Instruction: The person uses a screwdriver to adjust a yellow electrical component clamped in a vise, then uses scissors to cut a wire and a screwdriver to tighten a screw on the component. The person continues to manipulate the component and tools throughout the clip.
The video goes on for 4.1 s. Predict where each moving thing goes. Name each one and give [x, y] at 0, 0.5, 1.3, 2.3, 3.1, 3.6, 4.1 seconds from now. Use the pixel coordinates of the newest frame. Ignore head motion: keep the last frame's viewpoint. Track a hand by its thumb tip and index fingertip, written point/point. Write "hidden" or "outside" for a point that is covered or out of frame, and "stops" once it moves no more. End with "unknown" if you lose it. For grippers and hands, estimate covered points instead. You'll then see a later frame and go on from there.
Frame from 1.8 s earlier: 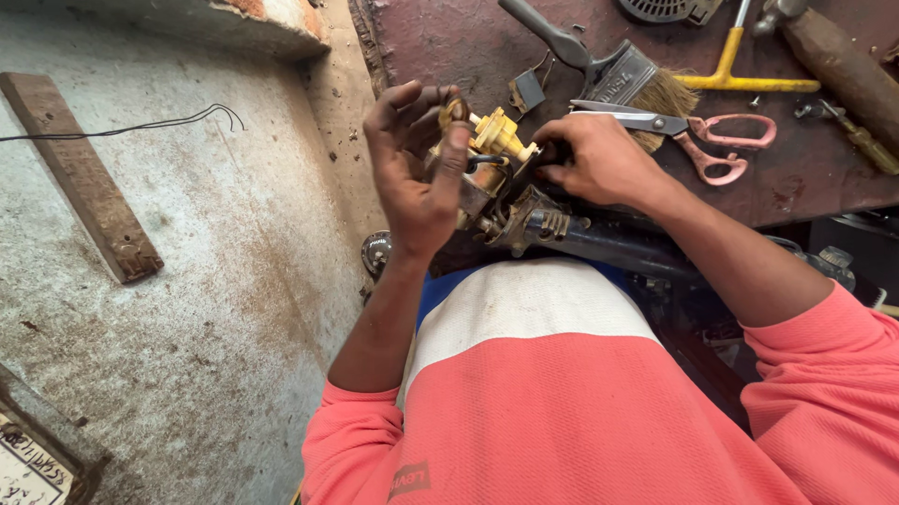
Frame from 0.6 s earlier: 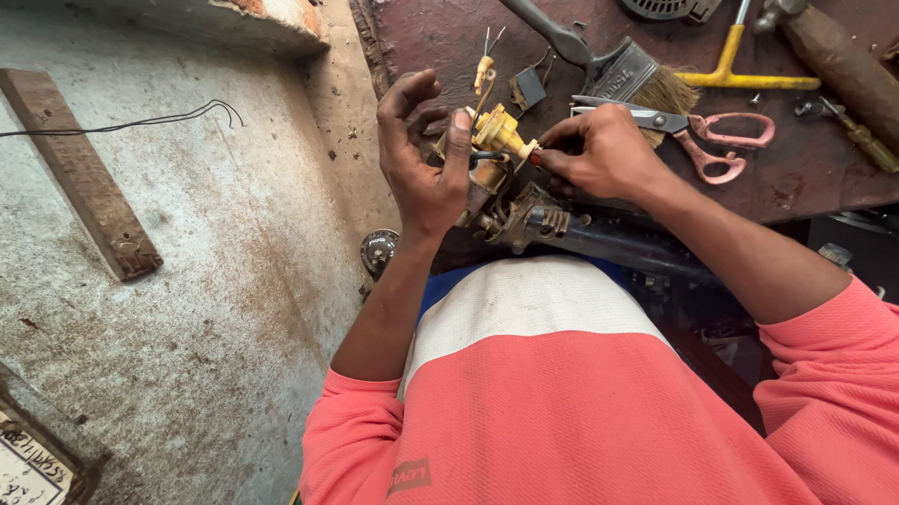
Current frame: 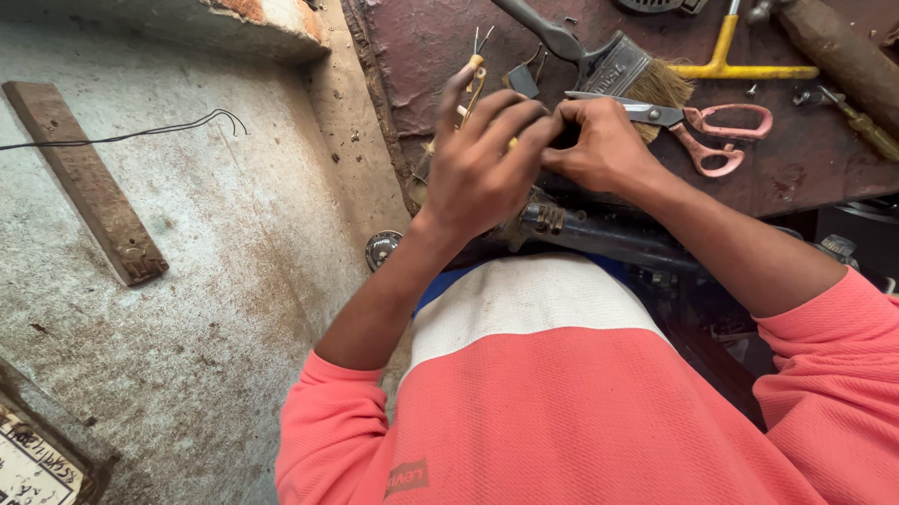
fan motor with yellow gearbox on black stand tube: [579, 230] [578, 229] [577, 234] [609, 235] [610, 243] [614, 235] [604, 236]
left hand: [532, 132]/[543, 118] [521, 119]/[541, 103] [549, 133]/[537, 125] [536, 159]/[555, 129] [536, 152]/[530, 138] [535, 151]/[521, 129] [525, 146]/[522, 129]
right hand: [540, 154]/[549, 139] [540, 155]/[550, 149] [572, 163]/[577, 144] [890, 282]/[871, 273] [885, 302]/[846, 280] [855, 275]/[841, 266] [578, 155]/[574, 138]

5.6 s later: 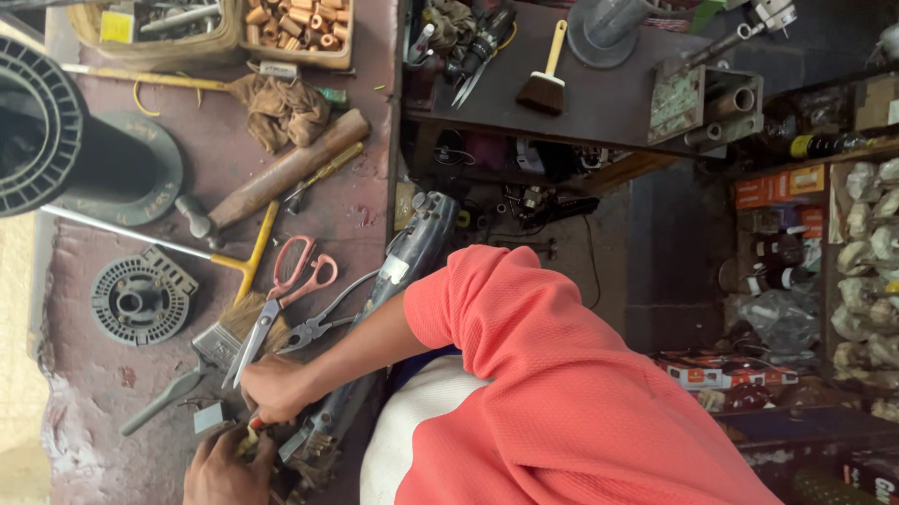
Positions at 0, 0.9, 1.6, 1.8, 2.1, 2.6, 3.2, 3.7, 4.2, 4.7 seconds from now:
fan motor with yellow gearbox on black stand tube: [348, 390] [360, 382] [346, 373] [335, 385] [358, 394] [345, 410] [344, 408] [349, 399] stops
yellow-handled screwdriver: [323, 173] [323, 173] [323, 173] [323, 173] [323, 173] [322, 173] [320, 173] [320, 192] [304, 386] [305, 383]
left hand: [270, 436]/[244, 425] [275, 432]/[246, 418] [274, 424]/[260, 408] [263, 425]/[239, 413] [269, 439]/[250, 443] [262, 462]/[249, 462] [259, 463]/[246, 465] [267, 454]/[248, 449] stops
right hand: [258, 422]/[268, 414] [267, 423]/[269, 412] [263, 411]/[271, 391] [247, 416]/[256, 401] [251, 385]/[227, 384] [236, 261]/[221, 261] [327, 186]/[324, 174] [320, 222]/[312, 214] [301, 405]/[285, 403] [299, 403]/[282, 402]

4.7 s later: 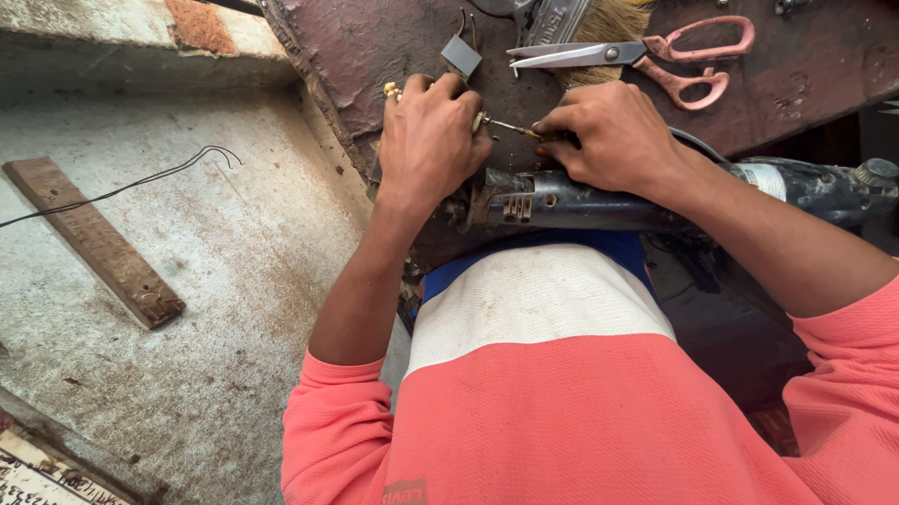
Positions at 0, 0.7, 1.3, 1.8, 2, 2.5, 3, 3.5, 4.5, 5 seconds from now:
yellow-handled screwdriver: [548, 137] [548, 134] [540, 135] [544, 145] [536, 134] [528, 129] [517, 136] [512, 135] [497, 130] [512, 132]
right hand: [548, 149]/[541, 128] [532, 145]/[538, 126] [537, 138]/[527, 120] [524, 135]/[523, 137] [536, 147]/[525, 127] [527, 134]/[521, 126] [506, 133]/[506, 138] [500, 131]/[493, 129] [500, 134]/[494, 123] [501, 125]/[486, 124]

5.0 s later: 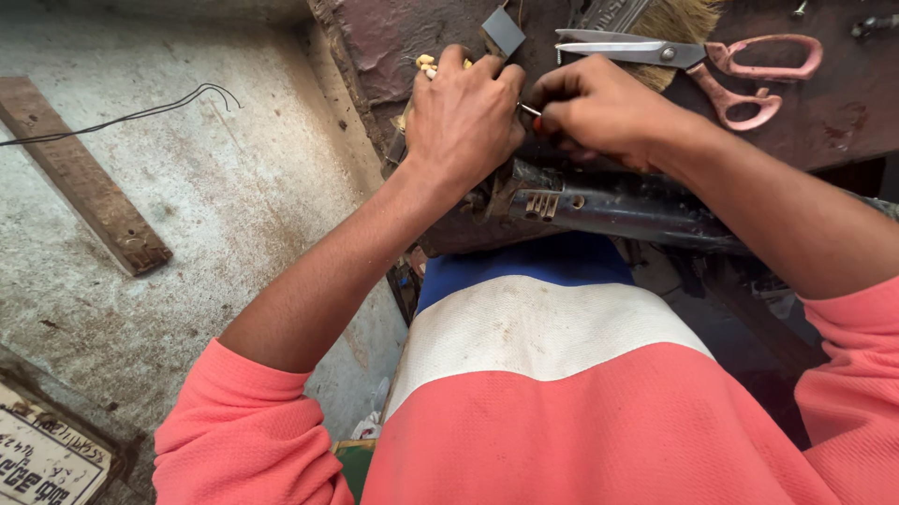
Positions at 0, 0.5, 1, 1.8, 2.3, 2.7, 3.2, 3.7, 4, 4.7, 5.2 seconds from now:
fan motor with yellow gearbox on black stand tube: [607, 209] [605, 216] [605, 211] [602, 212] [606, 211] [608, 211] [612, 207] [608, 210] [612, 205] [613, 207] [590, 268]
yellow-handled screwdriver: [553, 122] [548, 117] [552, 122] [542, 113] [556, 121] [557, 114] [561, 116] [555, 111] [559, 112] [560, 113] [656, 116]
left hand: [499, 112]/[500, 90] [498, 117]/[498, 92] [500, 121]/[496, 92] [498, 121]/[498, 90] [502, 118]/[498, 90] [504, 113]/[500, 92] [509, 111]/[507, 84] [497, 109]/[502, 90] [502, 113]/[500, 88] [503, 109]/[502, 97] [568, 239]/[574, 198]
right hand: [546, 112]/[528, 108] [565, 120]/[559, 113] [544, 118]/[536, 109] [554, 118]/[536, 102] [538, 112]/[530, 115] [565, 117]/[549, 92] [545, 108]/[549, 103] [554, 112]/[551, 98] [546, 107]/[545, 99] [556, 108]/[551, 98] [647, 107]/[640, 96]

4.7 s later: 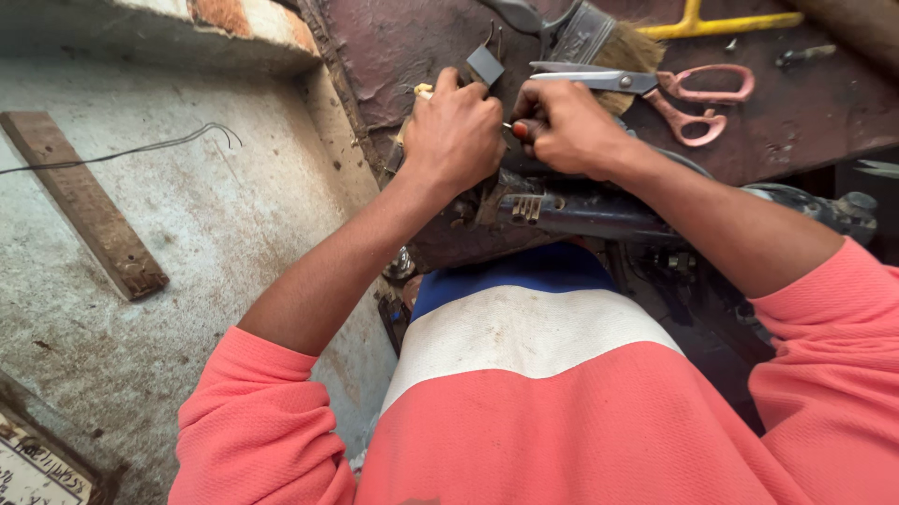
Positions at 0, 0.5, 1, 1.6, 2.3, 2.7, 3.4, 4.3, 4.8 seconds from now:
fan motor with yellow gearbox on black stand tube: [584, 213] [560, 247] [560, 247] [560, 247] [560, 247] [560, 247] [560, 247] [521, 203] [524, 208]
yellow-handled screwdriver: [531, 133] [612, 129] [621, 128] [635, 142] [622, 161] [726, 68] outside stops
left hand: [481, 133]/[479, 123] [541, 231]/[543, 193] outside outside outside outside [411, 197]/[375, 154] [445, 205]/[383, 136] [411, 196]/[375, 145]
right hand: [528, 131]/[523, 122] [605, 124]/[598, 115] [611, 119]/[610, 120] [622, 138]/[621, 135] [608, 162]/[604, 148] [730, 84]/[727, 62] [567, 180]/[560, 122] [526, 232]/[518, 158] [524, 226]/[510, 149]

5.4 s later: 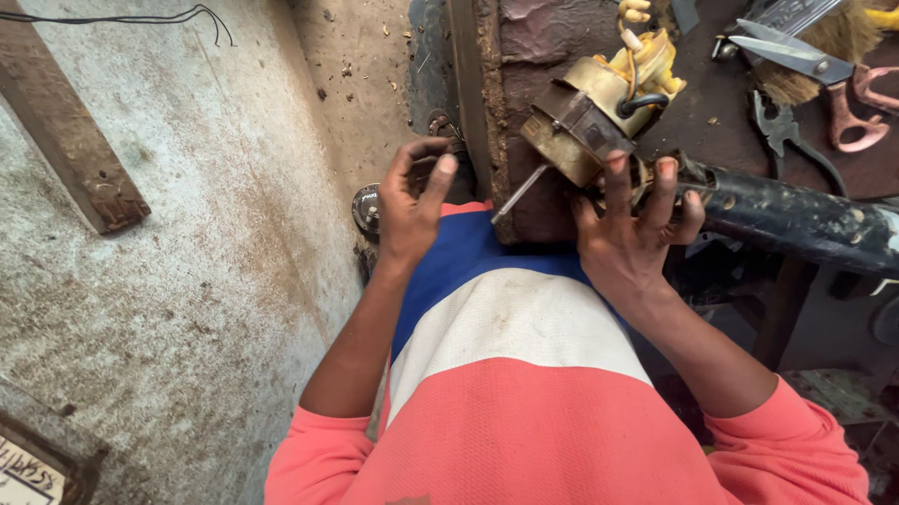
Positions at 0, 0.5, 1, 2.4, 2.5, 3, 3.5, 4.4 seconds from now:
fan motor with yellow gearbox on black stand tube: [709, 199] [698, 216] [710, 219] [689, 208] [688, 204] [689, 207] [707, 204] [785, 205]
left hand: [449, 162]/[444, 145] [382, 229]/[373, 226] [422, 181]/[415, 167] [573, 179]/[554, 62] [572, 179]/[555, 61] [628, 8]/[595, 28] outside [646, 94]/outside
right hand: [593, 196]/[598, 198] [560, 196]/[571, 195] [641, 239]/[678, 138] [626, 213]/[631, 135] [627, 212]/[630, 135] [624, 221]/[633, 137] [627, 222]/[654, 123] [780, 244]/[858, 210]

